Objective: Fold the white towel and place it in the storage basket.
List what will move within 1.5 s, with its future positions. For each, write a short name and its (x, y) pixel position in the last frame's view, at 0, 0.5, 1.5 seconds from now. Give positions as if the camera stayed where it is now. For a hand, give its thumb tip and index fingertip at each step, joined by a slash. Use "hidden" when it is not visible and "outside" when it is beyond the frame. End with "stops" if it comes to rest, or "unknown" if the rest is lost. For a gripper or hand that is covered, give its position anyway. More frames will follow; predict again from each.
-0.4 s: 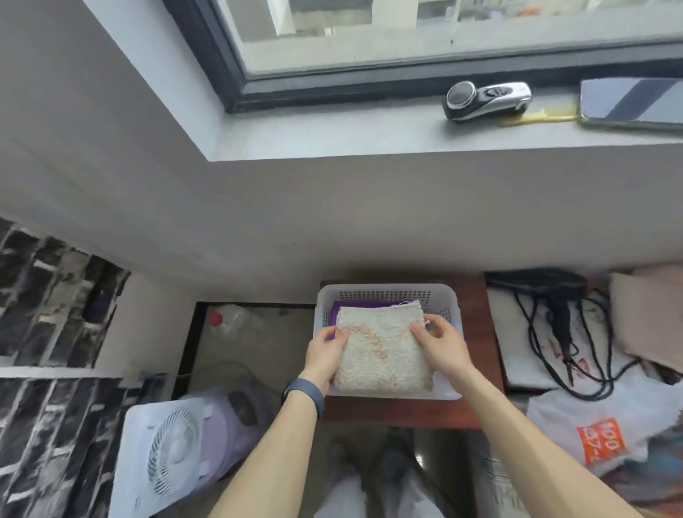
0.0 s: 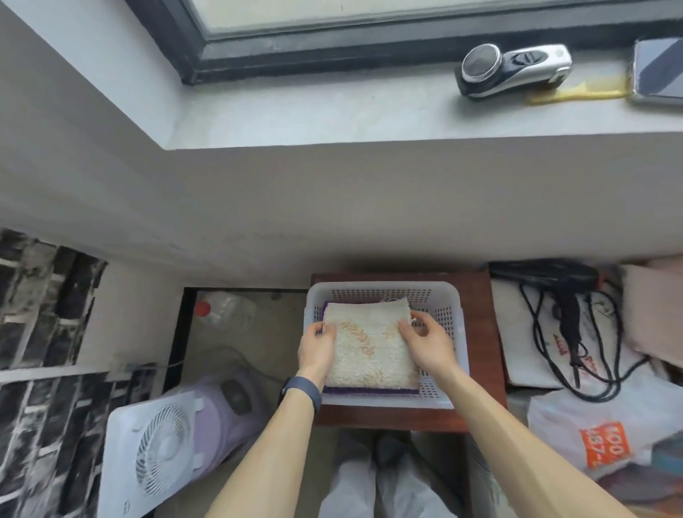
left hand: (331, 322)/(331, 323) (358, 333)/(343, 303) (364, 329)/(355, 304)
right hand: (400, 319)/(406, 311) (399, 320)/(413, 304) (377, 328)/(382, 304)

